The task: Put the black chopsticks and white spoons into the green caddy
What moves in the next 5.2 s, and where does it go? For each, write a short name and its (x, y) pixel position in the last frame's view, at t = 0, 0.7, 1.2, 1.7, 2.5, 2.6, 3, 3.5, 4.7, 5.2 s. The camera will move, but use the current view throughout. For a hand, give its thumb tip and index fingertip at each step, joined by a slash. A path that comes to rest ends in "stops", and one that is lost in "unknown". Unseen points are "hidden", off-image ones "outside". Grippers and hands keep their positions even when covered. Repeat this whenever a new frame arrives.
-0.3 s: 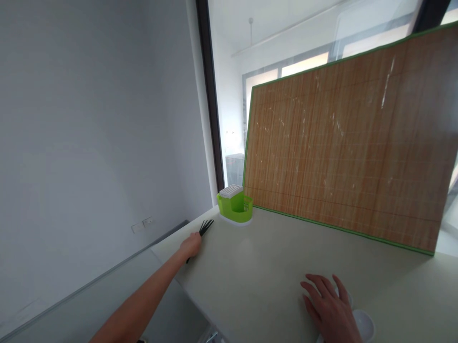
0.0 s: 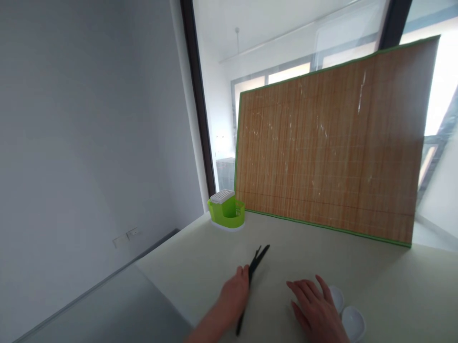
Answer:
green utensil caddy: (227, 211) (227, 211) (227, 211) (227, 211) (227, 209) (227, 209) (264, 220) (309, 236) (316, 240) (316, 240)
black chopsticks: (250, 277) (283, 296) (292, 299) (298, 306) (296, 296) (293, 292) (292, 289) (289, 317) (297, 298) (301, 303)
left hand: (239, 284)/(247, 267) (267, 312)/(276, 292) (288, 328)/(283, 295) outside/(296, 312) unknown
right hand: (298, 301)/(286, 285) (299, 304)/(297, 305) (303, 304)/(300, 305) (315, 302)/(306, 307) (292, 312)/(294, 314) (289, 313)/(292, 311) (287, 312)/(289, 306) (290, 312)/(286, 301) (299, 310)/(298, 312) (299, 315)/(300, 316)

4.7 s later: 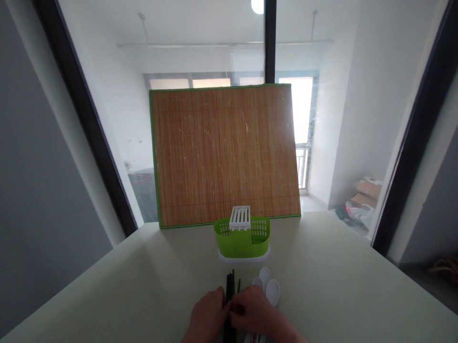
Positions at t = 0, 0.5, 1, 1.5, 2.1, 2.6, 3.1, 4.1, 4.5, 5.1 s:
black chopsticks: (230, 305) (232, 308) (233, 314) (233, 320) (232, 324) (229, 330) stops
pair of black chopsticks: hidden hidden (218, 317) (211, 324) (208, 326) (209, 283) (211, 279) (212, 276) (212, 205) (232, 204)
left hand: (226, 302)/(223, 305) (223, 308)/(223, 305) (217, 304)/(218, 301) (226, 299)/(219, 299) (215, 300)/(211, 301) (204, 297)/(207, 295) (214, 266)/(215, 266) (212, 270)/(215, 269) (213, 200)/(212, 199) (235, 212)/(234, 212)
right hand: (235, 315)/(235, 317) (236, 319)/(238, 319) (240, 318)/(239, 320) (242, 318)/(241, 320) (242, 315)/(243, 318) (238, 306)/(239, 310) (225, 314)/(224, 283) (226, 306)/(221, 294) (234, 297)/(225, 287) (230, 304)/(226, 304)

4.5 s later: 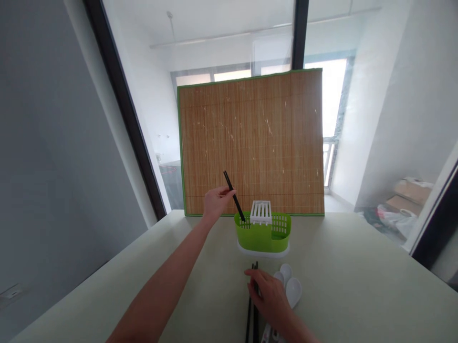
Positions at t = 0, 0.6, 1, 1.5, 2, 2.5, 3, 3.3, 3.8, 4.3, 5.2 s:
black chopsticks: (253, 310) (253, 310) (253, 310) (253, 310) (253, 310) (257, 300) (258, 307) stops
pair of black chopsticks: (235, 197) (252, 198) (253, 197) (250, 195) (253, 196) stops
pair of black chopsticks: hidden hidden hidden hidden hidden (251, 296) (241, 296) (229, 276) (245, 269) (244, 270) (240, 201)
left hand: (235, 192)/(234, 191) (254, 206)/(254, 206) (255, 204)/(255, 203) (252, 204)/(253, 202) (249, 206)/(249, 200) (248, 293)/(243, 295) (238, 299)/(237, 296) (225, 282)/(226, 282) (246, 270)/(248, 266) (247, 277)/(248, 273) (243, 199)/(241, 198)
right hand: (253, 286)/(246, 276) (250, 292)/(246, 291) (249, 292)/(247, 293) (249, 292)/(247, 293) (251, 291)/(247, 291) (255, 285)/(248, 284) (254, 288)/(248, 288) (253, 290)/(248, 291) (245, 295)/(245, 293) (244, 296)/(243, 297) (249, 293)/(245, 294)

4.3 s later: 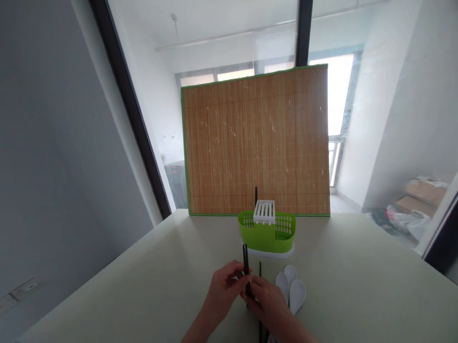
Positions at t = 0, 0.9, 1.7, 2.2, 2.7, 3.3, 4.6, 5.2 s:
black chopsticks: (260, 314) (260, 314) (260, 314) (260, 314) (258, 279) (260, 297) (251, 265) (243, 273)
pair of black chopsticks: (247, 271) (243, 201) (255, 201) stops
left hand: (250, 278)/(251, 274) (246, 199)/(244, 198) (252, 206)/(250, 202) (252, 270)/(252, 272) (249, 281)/(248, 284) (251, 321)/(253, 317) (258, 271)/(257, 276) (245, 269)/(244, 267)
right hand: (247, 296)/(246, 298) (252, 294)/(248, 295) (251, 293)/(250, 297) (256, 291)/(252, 292) (257, 285)/(252, 284) (260, 282)/(254, 280) (249, 299)/(242, 288) (245, 299)/(246, 300)

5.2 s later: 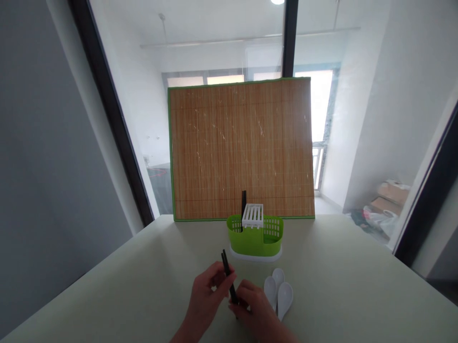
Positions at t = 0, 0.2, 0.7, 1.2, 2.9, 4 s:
black chopsticks: (230, 281) (230, 282) (231, 281) (226, 202) (241, 213) (241, 213)
white spoon: (270, 290) (270, 290) (270, 290) (270, 290) (270, 283) (238, 254)
left hand: (233, 276)/(232, 274) (231, 277)/(232, 269) (231, 276)/(234, 274) (225, 195)/(224, 193) (269, 283)/(269, 285) (231, 246)/(234, 241)
right hand: (233, 308)/(234, 309) (235, 312)/(234, 313) (238, 308)/(231, 298) (240, 299)/(233, 287) (244, 298)/(239, 296) (247, 286)/(247, 269)

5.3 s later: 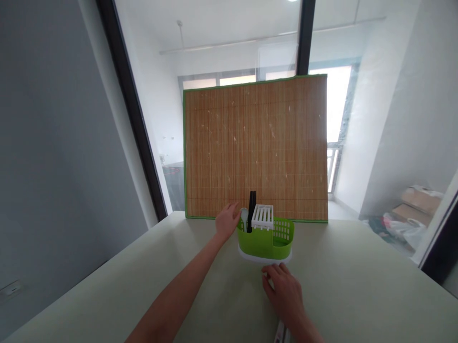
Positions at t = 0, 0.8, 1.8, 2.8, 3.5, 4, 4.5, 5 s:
white spoon: (281, 330) (282, 300) (261, 289) (242, 217) stops
white spoon: (288, 334) (288, 334) (288, 334) (288, 334) (288, 334) (287, 315) (251, 286) (258, 281)
left hand: (240, 212)/(239, 205) (262, 285)/(266, 277) (257, 281)/(257, 279) (239, 214)/(238, 215) (235, 232)/(235, 227) (290, 302)/(288, 294) (258, 263)/(258, 267) (257, 274)/(258, 275)
right hand: (268, 277)/(264, 275) (293, 279)/(290, 281) (268, 278)/(262, 271) (266, 285)/(258, 279) (276, 266)/(272, 266) (289, 264)/(287, 263) (275, 280)/(272, 273) (264, 293)/(268, 302)

